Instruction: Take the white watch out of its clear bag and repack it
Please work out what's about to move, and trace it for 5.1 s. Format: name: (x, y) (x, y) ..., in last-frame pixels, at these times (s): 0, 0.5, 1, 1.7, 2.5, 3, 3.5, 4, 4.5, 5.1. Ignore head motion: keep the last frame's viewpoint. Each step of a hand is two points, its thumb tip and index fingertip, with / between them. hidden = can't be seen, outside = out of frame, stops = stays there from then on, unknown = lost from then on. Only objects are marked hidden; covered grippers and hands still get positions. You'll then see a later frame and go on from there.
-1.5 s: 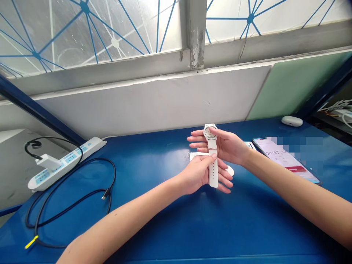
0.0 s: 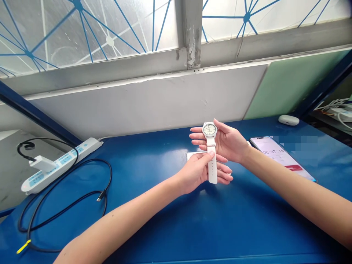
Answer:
white wristwatch: (210, 137) (212, 136) (214, 141) (213, 136) (213, 137) (215, 135) (216, 130) (212, 135) (214, 140) (212, 145)
left hand: (216, 149)/(226, 162) (219, 150)/(224, 161) (214, 148)/(226, 157) (222, 157)/(230, 163) (222, 157)/(229, 162) (218, 153)/(228, 157) (211, 148)/(218, 144) (214, 145)/(218, 146) (225, 153)/(227, 164) (225, 154)/(226, 166)
right hand: (212, 122)/(194, 131) (213, 120)/(199, 126) (211, 119)/(205, 127) (206, 132)/(198, 133) (207, 132)/(196, 134) (210, 129)/(203, 122) (221, 116)/(210, 116) (213, 119)/(207, 121) (208, 123)/(203, 126) (203, 131)/(197, 130)

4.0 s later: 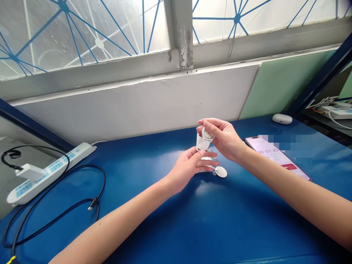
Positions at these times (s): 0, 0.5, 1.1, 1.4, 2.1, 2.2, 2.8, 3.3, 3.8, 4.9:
white wristwatch: (206, 137) (207, 142) (205, 148) (205, 149) (206, 147) (207, 147) (198, 141) (203, 144) (209, 154) (219, 155)
clear plastic bag with paper insert and round tag: (191, 160) (191, 160) (191, 160) (191, 160) (191, 160) (191, 160) (191, 160) (191, 160) (204, 163) (201, 162)
left hand: (207, 148)/(212, 148) (218, 156)/(221, 167) (218, 157)/(219, 169) (218, 155)/(221, 165) (219, 156)/(224, 165) (219, 157)/(225, 165) (201, 145)/(204, 149) (195, 150)/(200, 141) (208, 164)/(205, 144) (208, 169)/(203, 152)
right hand: (205, 122)/(200, 124) (200, 126)/(196, 128) (196, 133)/(190, 133) (197, 134)/(190, 134) (197, 131)/(191, 131) (198, 130)/(191, 130) (200, 126)/(193, 128) (217, 155)/(209, 138) (221, 160)/(209, 150) (232, 157)/(222, 152)

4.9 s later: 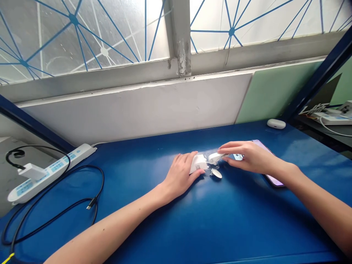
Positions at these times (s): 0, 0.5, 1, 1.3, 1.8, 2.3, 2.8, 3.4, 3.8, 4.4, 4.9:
white wristwatch: (215, 158) (208, 158) (208, 161) (208, 160) (202, 162) (201, 162) (201, 165) stops
right hand: (227, 160)/(218, 155) (218, 162)/(209, 157) (215, 166)/(211, 160) (221, 164)/(215, 160) (216, 167)/(210, 167) (215, 176)/(208, 168) (215, 169)/(208, 160) (211, 170)/(205, 163) (212, 170)/(203, 165) (211, 172)/(202, 164) (209, 176)/(202, 166)

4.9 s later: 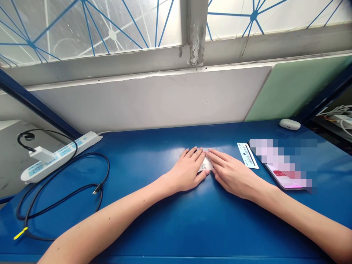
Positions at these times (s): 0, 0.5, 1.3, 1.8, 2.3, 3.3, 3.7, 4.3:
white wristwatch: (207, 160) (207, 160) (207, 160) (208, 159) (214, 164) (224, 152) (214, 163) (212, 165)
clear plastic bag with paper insert and round tag: (205, 164) (205, 164) (205, 162) (207, 160) (212, 166) (222, 155) (216, 166) (213, 168)
left hand: (209, 172)/(207, 154) (209, 171)/(208, 154) (209, 172)/(206, 154) (210, 171)/(207, 154) (212, 176)/(216, 160) (208, 171)/(204, 141) (212, 180)/(209, 145) (205, 165)/(206, 157)
right hand: (214, 172)/(207, 162) (213, 172)/(206, 164) (215, 177)/(206, 160) (220, 163)/(209, 156) (221, 161)/(212, 158) (233, 140)/(228, 143) (221, 150)/(216, 148) (224, 183)/(214, 148)

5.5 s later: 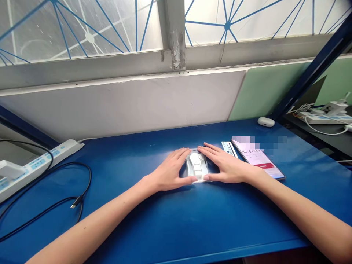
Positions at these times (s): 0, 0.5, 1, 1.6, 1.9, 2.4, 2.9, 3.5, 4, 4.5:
left hand: (197, 179)/(194, 152) (192, 188)/(192, 153) (192, 189)/(191, 150) (193, 190)/(190, 151) (193, 189)/(190, 150) (190, 186)/(189, 151) (178, 165)/(186, 150) (184, 164)/(187, 155) (188, 173)/(187, 154) (186, 174)/(182, 152)

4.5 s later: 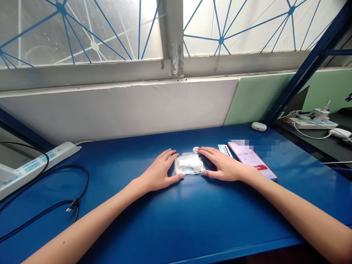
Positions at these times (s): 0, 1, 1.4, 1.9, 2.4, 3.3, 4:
clear plastic bag with paper insert and round tag: (189, 164) (189, 164) (189, 164) (189, 164) (189, 164) (183, 160) (185, 163)
right hand: (203, 174)/(196, 151) (203, 173)/(197, 150) (204, 173)/(197, 150) (204, 173)/(197, 151) (204, 174)/(197, 151) (195, 157)/(194, 154) (194, 162)/(189, 149)

